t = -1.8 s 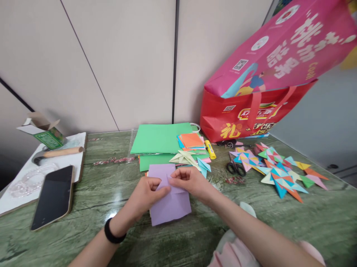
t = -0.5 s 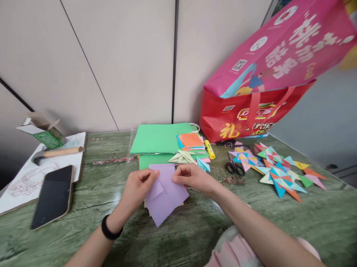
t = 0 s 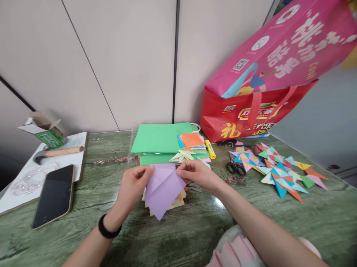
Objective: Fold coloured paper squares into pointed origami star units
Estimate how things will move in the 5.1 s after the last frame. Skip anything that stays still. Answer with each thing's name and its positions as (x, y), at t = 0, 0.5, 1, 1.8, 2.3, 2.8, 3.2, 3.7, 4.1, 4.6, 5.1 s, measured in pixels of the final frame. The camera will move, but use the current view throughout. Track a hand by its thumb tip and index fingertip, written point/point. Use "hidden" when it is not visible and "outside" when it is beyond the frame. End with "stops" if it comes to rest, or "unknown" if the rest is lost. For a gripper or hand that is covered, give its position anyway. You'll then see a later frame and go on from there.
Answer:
purple origami paper piece: (165, 190) (165, 176) (168, 172) (169, 161) (172, 161) (171, 161) (172, 162) (171, 161) (173, 161) (171, 164) (173, 164)
left hand: (156, 168)/(155, 180) (158, 168)/(158, 172) (165, 177)/(167, 170) (163, 178)/(166, 174) (163, 176)/(160, 168) (161, 175)/(156, 166) (159, 175)/(160, 173) (160, 174)/(160, 174) (162, 174)/(158, 169) (164, 175)/(163, 168) (162, 173)/(163, 168)
right hand: (175, 171)/(179, 175) (173, 173)/(173, 172) (178, 172)/(172, 176) (171, 175)/(172, 175) (171, 173)/(174, 176) (172, 172)/(175, 175) (172, 173)/(176, 176) (171, 173)/(175, 175) (172, 173)/(175, 174) (171, 174)/(174, 176) (171, 172)/(178, 170)

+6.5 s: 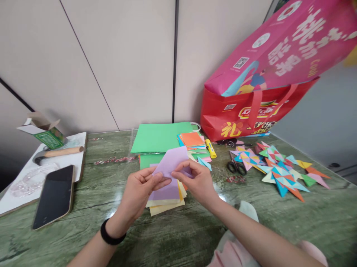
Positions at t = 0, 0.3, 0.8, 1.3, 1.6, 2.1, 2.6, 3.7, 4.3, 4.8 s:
purple origami paper piece: (173, 164) (173, 164) (175, 162) (175, 163) (175, 162) (173, 164) (172, 164) (171, 164) (166, 161) (171, 181)
left hand: (165, 173)/(167, 167) (166, 174)/(167, 167) (163, 176)/(167, 164) (163, 175)/(169, 166) (163, 176)/(169, 165) (169, 181)/(172, 170) (168, 178)/(170, 173) (167, 177)/(169, 171) (163, 173)/(163, 168) (171, 186)/(170, 184)
right hand: (172, 173)/(176, 172) (171, 176)/(175, 172) (172, 174)/(178, 170) (171, 175)/(176, 171) (172, 174)/(177, 169) (170, 178)/(175, 174) (170, 176)/(175, 171) (174, 177)/(180, 153) (179, 173)/(181, 153) (184, 159)/(182, 151)

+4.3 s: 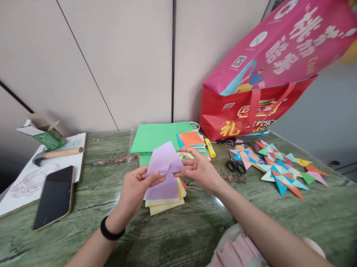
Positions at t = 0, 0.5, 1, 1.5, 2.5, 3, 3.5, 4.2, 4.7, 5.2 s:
purple origami paper piece: (165, 161) (170, 180) (170, 184) (169, 185) (166, 186) (167, 189) (167, 191) (170, 193) (168, 194) (168, 196)
left hand: (162, 172)/(162, 167) (170, 186)/(169, 183) (165, 176)/(163, 175) (165, 174)/(167, 177) (164, 174)/(166, 179) (167, 177)/(167, 183) (167, 178)/(166, 184) (171, 182)/(169, 190) (170, 181)/(168, 189) (172, 183)/(168, 192)
right hand: (178, 172)/(180, 152) (183, 159)/(181, 151) (173, 174)/(171, 172) (172, 173)/(167, 169) (165, 185)/(163, 173) (172, 174)/(170, 167) (167, 183)/(166, 175) (169, 179)/(175, 174) (170, 187)/(166, 176) (169, 189)/(165, 177)

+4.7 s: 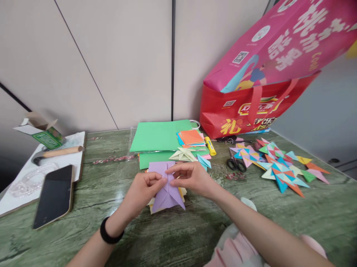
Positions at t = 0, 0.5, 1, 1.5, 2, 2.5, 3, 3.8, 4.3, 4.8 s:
purple origami paper piece: (168, 193) (167, 195) (167, 196) (169, 193) (169, 193) (169, 194) (168, 200) (168, 194) (166, 192) (166, 192)
left hand: (169, 180)/(168, 187) (171, 182)/(167, 191) (172, 183)/(164, 196) (173, 186)/(165, 199) (172, 185)/(167, 197) (173, 187)/(167, 200) (173, 192)/(161, 202) (173, 184)/(165, 196) (170, 180)/(166, 190) unknown
right hand: (170, 186)/(165, 174) (169, 187)/(164, 176) (169, 187)/(167, 176) (169, 178)/(170, 175) (169, 178)/(170, 177) (168, 178)/(169, 175) (170, 181)/(171, 175) (168, 179)/(171, 179) (166, 178)/(171, 181) (166, 179)/(172, 182)

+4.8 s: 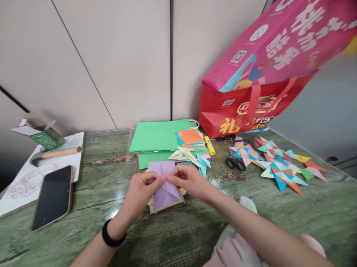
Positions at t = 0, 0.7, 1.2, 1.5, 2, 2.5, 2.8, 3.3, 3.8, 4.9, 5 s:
purple origami paper piece: (166, 191) (164, 190) (156, 179) (141, 169) (156, 177) (162, 179) (162, 181) (162, 181) (163, 189) (162, 186) (161, 185)
right hand: (166, 179)/(172, 182) (169, 181)/(172, 185) (170, 181)/(173, 184) (173, 178)/(175, 181) (170, 173)/(171, 172) (167, 187)/(165, 176) (167, 187)/(166, 175) (166, 188)/(164, 174) (167, 181)/(166, 172) (165, 191)/(167, 172) (167, 187)/(166, 172)

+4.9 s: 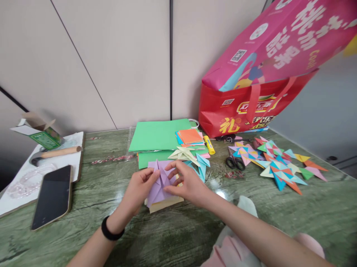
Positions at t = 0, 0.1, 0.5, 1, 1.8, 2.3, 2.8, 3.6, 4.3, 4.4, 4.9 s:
purple origami paper piece: (161, 185) (160, 185) (161, 183) (161, 183) (165, 188) (164, 176) (167, 173) (164, 175) (164, 184) (165, 184) (161, 180)
left hand: (163, 172)/(163, 179) (163, 172)/(164, 178) (163, 173)/(165, 174) (164, 172)/(165, 174) (168, 181)/(164, 187) (161, 186)/(165, 169) (155, 182)/(165, 169) (160, 184)/(167, 168) (163, 171)/(166, 166) (163, 173)/(166, 166) (161, 173)/(153, 167)
right hand: (164, 191)/(166, 172) (166, 186)/(166, 172) (174, 175)/(167, 169) (170, 170)/(167, 172) (167, 176)/(168, 178) (169, 174)/(173, 175) (168, 172)/(173, 170) (168, 169)/(171, 170) (167, 174)/(171, 172) (168, 174)/(168, 173) (163, 181)/(162, 172)

